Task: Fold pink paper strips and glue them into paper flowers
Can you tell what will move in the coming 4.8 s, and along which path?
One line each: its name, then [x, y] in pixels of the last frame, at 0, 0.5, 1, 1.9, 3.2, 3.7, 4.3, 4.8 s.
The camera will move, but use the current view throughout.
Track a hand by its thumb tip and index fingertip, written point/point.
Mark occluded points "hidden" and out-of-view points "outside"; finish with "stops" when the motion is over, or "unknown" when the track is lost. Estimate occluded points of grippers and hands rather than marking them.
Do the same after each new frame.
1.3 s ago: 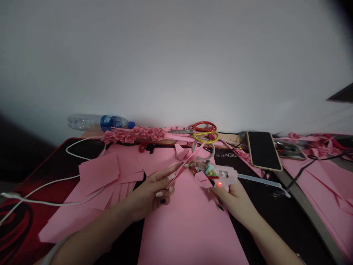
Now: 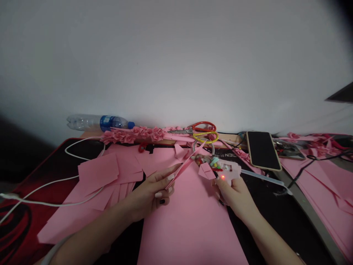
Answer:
pale pink hot glue gun: [222, 168] [223, 166] [226, 164] [229, 161] [233, 160] [234, 159] [237, 157] [231, 164]
folded pink paper strip: [184, 165] [184, 165] [185, 165] [185, 166] [185, 166] [186, 166] [181, 159] [191, 166]
left hand: [175, 177]/[180, 168] [175, 177]/[181, 167] [176, 178]/[181, 167] [175, 178]/[180, 169] [174, 180]/[181, 170] [176, 179]/[182, 169] [169, 172]/[174, 161] [168, 178]/[178, 168]
right hand: [213, 176]/[217, 193] [214, 174]/[216, 190] [216, 172]/[217, 187] [219, 168]/[219, 181] [221, 166]/[222, 180] [222, 165]/[223, 178] [233, 164]/[232, 157] [223, 168]/[240, 143]

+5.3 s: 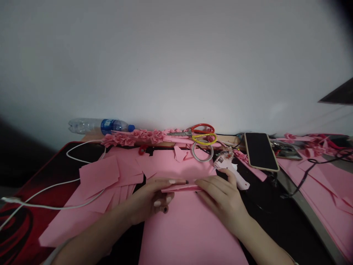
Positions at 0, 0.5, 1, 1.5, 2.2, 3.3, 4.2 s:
folded pink paper strip: [188, 188] [188, 190] [188, 193] [188, 195] [188, 197] [187, 185] [186, 182]
left hand: [174, 180]/[186, 183] [177, 192]/[180, 188] [179, 193]/[180, 195] [179, 194]/[181, 199] [182, 197]/[184, 201] [170, 185]/[173, 189] [167, 182]/[170, 185]
right hand: [200, 187]/[195, 184] [199, 188]/[196, 188] [197, 190]/[196, 194] [198, 190]/[198, 198] [195, 192]/[191, 200] [206, 182]/[206, 186] [209, 182]/[207, 183]

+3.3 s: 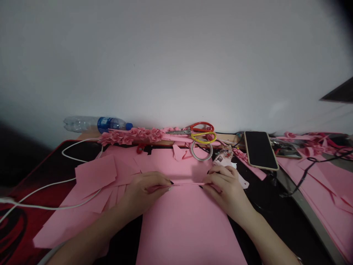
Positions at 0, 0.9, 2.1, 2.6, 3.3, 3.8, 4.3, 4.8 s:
folded pink paper strip: [185, 184] [185, 182] [184, 177] [185, 173] [206, 195] [205, 194] [204, 194] [206, 197]
left hand: [169, 184]/[171, 189] [166, 181]/[168, 185] [163, 178]/[164, 179] [162, 176]/[163, 178] [178, 191]/[183, 197] [178, 194]/[181, 198] [179, 197]/[181, 200] [181, 200]/[183, 203]
right hand: [205, 181]/[205, 185] [208, 181]/[206, 183] [212, 179]/[210, 178] [211, 175]/[218, 190] [191, 195]/[191, 197] [190, 196]/[194, 201] [188, 197]/[192, 200] [187, 199]/[190, 202]

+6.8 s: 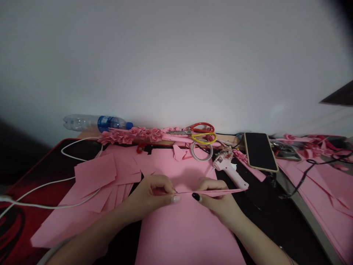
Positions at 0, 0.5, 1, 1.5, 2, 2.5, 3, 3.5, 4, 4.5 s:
folded pink paper strip: [201, 192] [193, 188] [195, 191] [192, 190] [189, 188] [185, 189] [184, 185] [184, 183] [184, 177] [184, 176]
left hand: [178, 198]/[173, 202] [175, 195]/[169, 198] [175, 197]/[167, 200] [173, 195]/[165, 199] [168, 193]/[160, 196] [165, 193]/[159, 196] [163, 183]/[164, 185] [165, 178]/[165, 179] [162, 177]/[164, 177] [161, 174]/[162, 179]
right hand: [193, 195]/[197, 201] [199, 189]/[200, 194] [199, 193]/[201, 200] [202, 190]/[206, 198] [209, 189]/[210, 195] [209, 190]/[204, 193] [207, 188]/[202, 190] [206, 185]/[200, 186] [213, 179]/[206, 176] [212, 178]/[206, 176]

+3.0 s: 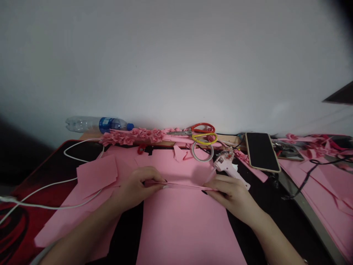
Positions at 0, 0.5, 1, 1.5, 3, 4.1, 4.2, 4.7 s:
folded pink paper strip: [185, 185] [185, 184] [184, 178] [185, 176] [184, 188] [191, 159] [186, 164] [182, 170]
left hand: [164, 183]/[165, 185] [165, 179]/[166, 180] [162, 177]/[165, 178] [161, 175]/[163, 179] [171, 183]/[174, 188] [156, 163]/[151, 144] [167, 171]/[167, 162] [161, 166]/[166, 173]
right hand: [208, 189]/[202, 191] [207, 186]/[201, 187] [214, 179]/[207, 177] [213, 179]/[207, 177] [196, 192]/[192, 193] [219, 173]/[216, 179] [214, 174]/[214, 189] [213, 178]/[201, 170]

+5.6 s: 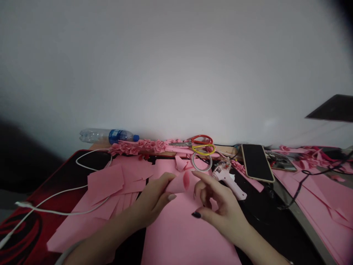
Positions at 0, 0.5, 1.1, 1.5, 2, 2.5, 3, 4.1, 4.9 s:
folded pink paper strip: [184, 183] [190, 187] [204, 192] [203, 185] [205, 185] [206, 186] [204, 190] [199, 192] [201, 199]
left hand: [175, 191]/[178, 188] [185, 190]/[188, 185] [185, 190]/[180, 198] [181, 184]/[177, 188] [178, 181]/[174, 187] [178, 182]/[175, 187] [179, 186]/[175, 193] [183, 187]/[190, 180] [195, 205]/[199, 194]
right hand: [192, 208]/[192, 172] [191, 188]/[189, 187] [191, 195]/[185, 187] [197, 182]/[193, 181] [195, 185]/[190, 181] [195, 184]/[191, 181] [191, 189]/[185, 186] [196, 191]/[195, 186] [201, 202]/[195, 187]

